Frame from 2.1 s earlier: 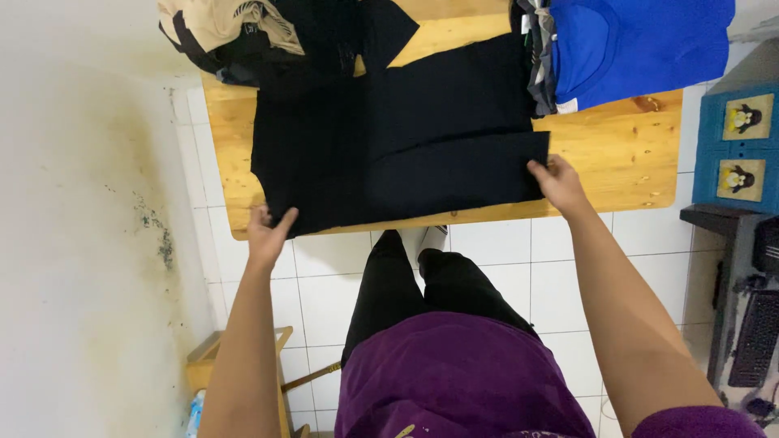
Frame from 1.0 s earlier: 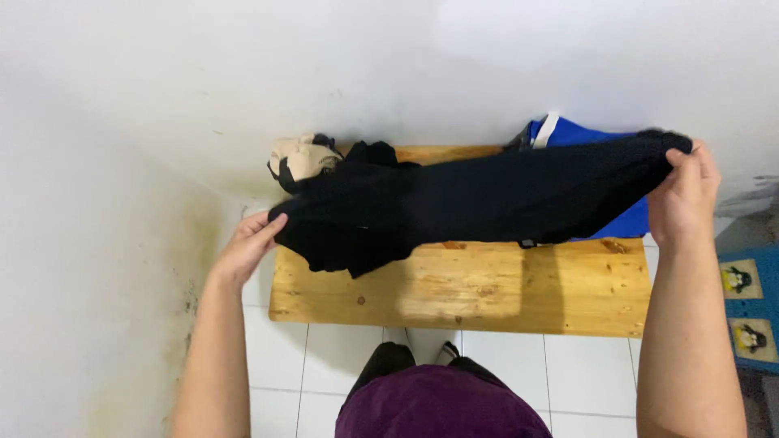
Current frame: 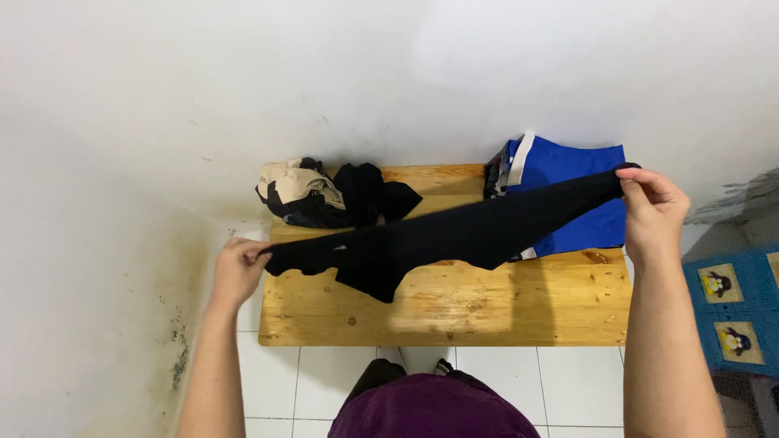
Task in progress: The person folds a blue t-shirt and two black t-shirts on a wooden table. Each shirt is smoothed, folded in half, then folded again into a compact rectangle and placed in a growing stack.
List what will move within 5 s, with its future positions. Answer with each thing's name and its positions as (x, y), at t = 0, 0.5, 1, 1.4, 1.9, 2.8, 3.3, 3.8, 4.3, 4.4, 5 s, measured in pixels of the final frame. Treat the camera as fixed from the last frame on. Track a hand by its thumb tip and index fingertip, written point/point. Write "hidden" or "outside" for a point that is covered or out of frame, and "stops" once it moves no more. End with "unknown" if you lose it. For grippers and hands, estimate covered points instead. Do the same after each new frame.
black t-shirt with small chest logo: (432, 237) (421, 231) (398, 228) (398, 215) (411, 232) (407, 209) (401, 279) stops
left hand: (270, 256)/(273, 243) (256, 244)/(252, 235) (229, 222)/(221, 212) (203, 224)/(197, 233) (234, 202)/(231, 192) (278, 280)/(276, 275) (298, 357)/(296, 355) (356, 334)/(346, 311) (373, 327)/(345, 303) (401, 332)/(380, 304) (344, 325)/(319, 300)
right hand: (624, 174)/(624, 174) (615, 171)/(613, 172) (565, 202)/(568, 180) (594, 182)/(591, 182) (600, 166)/(597, 174) (559, 249)/(553, 247) (528, 345)/(518, 338) (474, 333)/(468, 313) (455, 325)/(475, 300) (423, 331)/(432, 303) (484, 318)/(499, 291)

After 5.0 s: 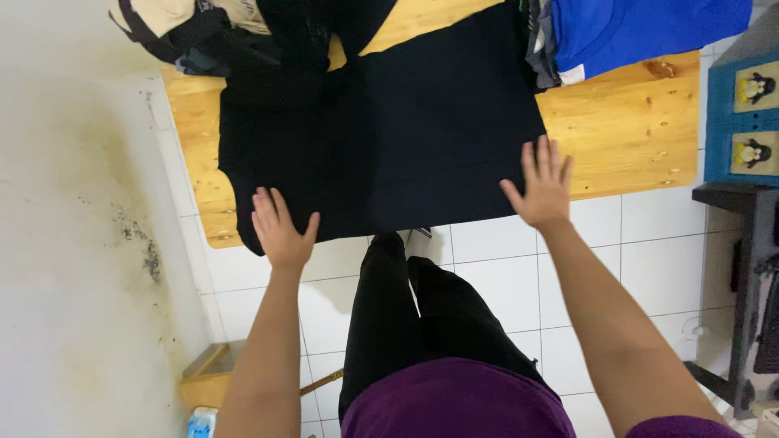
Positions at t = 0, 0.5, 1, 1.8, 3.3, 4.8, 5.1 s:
black t-shirt with small chest logo: (380, 140) (380, 140) (380, 140) (386, 135) (391, 166) (379, 168) (379, 168)
left hand: (318, 216)/(275, 189) (364, 187)/(329, 161) (276, 152)/(230, 126) (293, 102)/(298, 65) (315, 223)/(292, 196) (320, 158)/(281, 125) (330, 163)/(287, 127)
right hand: (502, 183)/(524, 145) (393, 205)/(379, 172) (495, 125)/(529, 96) (479, 59)/(464, 9) (535, 145)/(533, 127) (421, 137)/(405, 117) (486, 122)/(509, 89)

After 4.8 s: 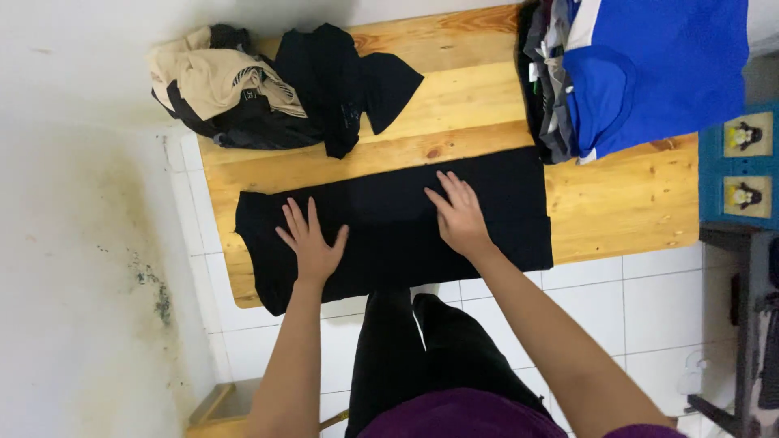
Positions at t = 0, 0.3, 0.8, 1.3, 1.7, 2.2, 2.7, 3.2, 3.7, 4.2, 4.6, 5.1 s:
black t-shirt with small chest logo: (396, 231) (396, 231) (396, 231) (396, 231) (396, 231) (396, 231) (396, 231) (396, 231) (398, 223) (392, 231) (395, 233) (369, 242)
left hand: (345, 227)/(310, 198) (356, 232)/(315, 198) (333, 260)/(315, 258) (322, 301)/(316, 276) (336, 269)/(314, 251) (335, 216)/(306, 188) (396, 238)/(370, 209) (415, 256)/(397, 226) (518, 275)/(523, 259) (548, 266)/(543, 257) (533, 270)/(518, 245) (426, 275)/(422, 246)
right hand: (441, 207)/(426, 189) (502, 192)/(522, 162) (398, 246)/(385, 218) (348, 277)/(324, 267) (359, 259)/(346, 235) (392, 219)/(386, 183) (451, 213)/(462, 178) (490, 232)/(497, 200) (561, 192)/(548, 189) (524, 198)/(525, 200) (530, 191)/(535, 183) (460, 194)/(483, 167)

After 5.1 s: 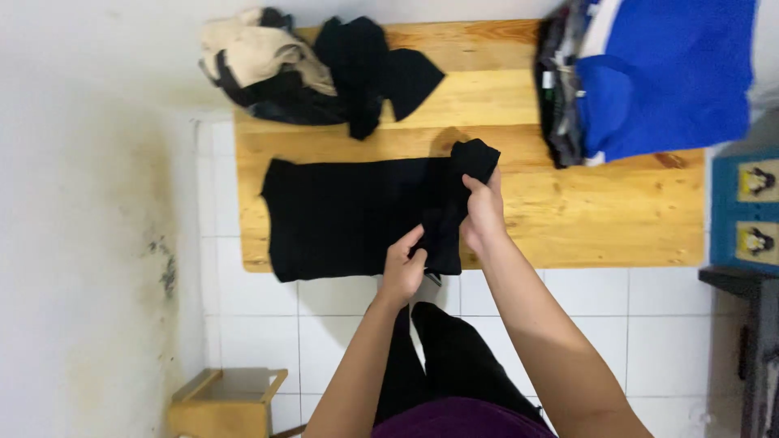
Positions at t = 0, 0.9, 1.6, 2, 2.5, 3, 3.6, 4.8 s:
black t-shirt with small chest logo: (371, 217) (327, 209) (337, 214) (428, 213) (609, 257) (530, 212) (691, 96) (674, 51)
left hand: (422, 252)/(421, 226) (296, 251)/(262, 272) (283, 265)/(256, 249) (331, 229)/(331, 216) (552, 251)/(509, 117) (637, 190)/(628, 179) outside/(648, 0) (713, 93)/(717, 44)
right hand: (461, 174)/(486, 155) (361, 270)/(358, 235) (407, 251)/(395, 240) (500, 199)/(486, 196) (626, 188)/(604, 198) (647, 188)/(665, 162) outside (752, 106)/(741, 96)

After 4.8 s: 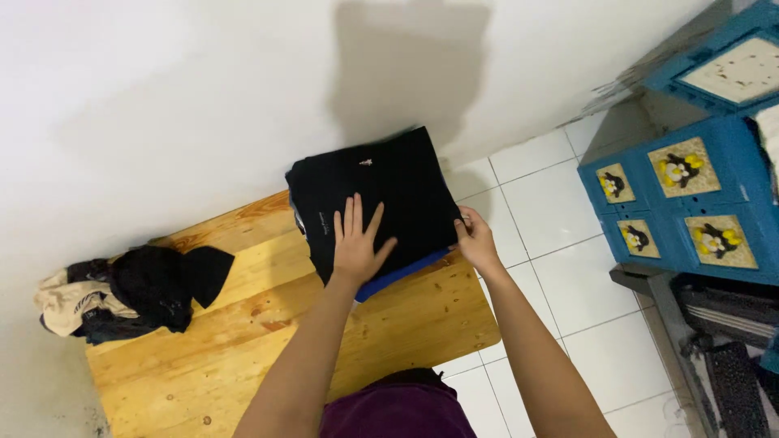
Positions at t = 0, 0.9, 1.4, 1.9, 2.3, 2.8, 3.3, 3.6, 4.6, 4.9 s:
black t-shirt: (168, 280) (168, 280) (168, 280) (168, 280) (168, 280) (168, 280) (168, 280) (156, 278) (56, 384) (81, 429)
left hand: (395, 241)/(383, 204) (337, 281)/(340, 259) (374, 295)/(365, 258) (350, 297)/(342, 262) (198, 359)/(195, 352) (81, 418)/(85, 408) (156, 350)/(151, 327) (188, 317)/(184, 307) (87, 420)/(27, 374) (92, 417)/(82, 396)
right hand: (455, 221)/(451, 210) (452, 222)/(451, 197) (405, 250)/(395, 218) (349, 287)/(349, 258) (195, 378)/(179, 364) outside/(53, 434) (113, 394)/(113, 378) (149, 369)/(146, 354) (146, 378)/(136, 365) (102, 402)/(101, 385)

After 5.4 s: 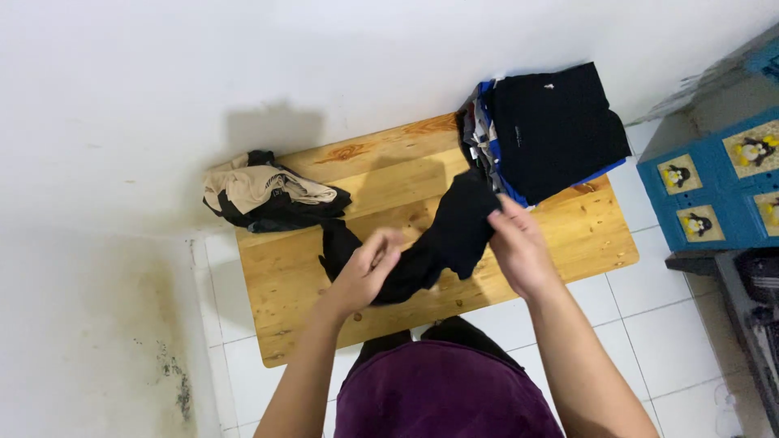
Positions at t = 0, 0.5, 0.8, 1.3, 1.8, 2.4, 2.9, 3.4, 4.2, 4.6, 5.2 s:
black t-shirt: (432, 243) (484, 288) (503, 315) (507, 272) (463, 255) (464, 259) (421, 245) (415, 252) (400, 280) (422, 241) (447, 311)
left hand: (401, 255)/(406, 240) (423, 254)/(435, 251) (511, 270)/(503, 269) (434, 277)/(428, 259) (395, 259)/(383, 229) (399, 282)/(381, 276) (237, 289)/(241, 249) (192, 282)/(201, 291) (293, 353)/(291, 333) (330, 315)/(326, 289) (453, 277)/(441, 265)
right hand: (489, 214)/(479, 192) (524, 249)/(511, 235) (513, 284)/(509, 278) (611, 232)/(596, 230) (552, 236)/(557, 202) (546, 212)/(525, 209) (583, 180)/(595, 137) (583, 213)/(570, 187) (534, 286)/(523, 279) (547, 209)/(536, 196) (486, 264)/(482, 226)

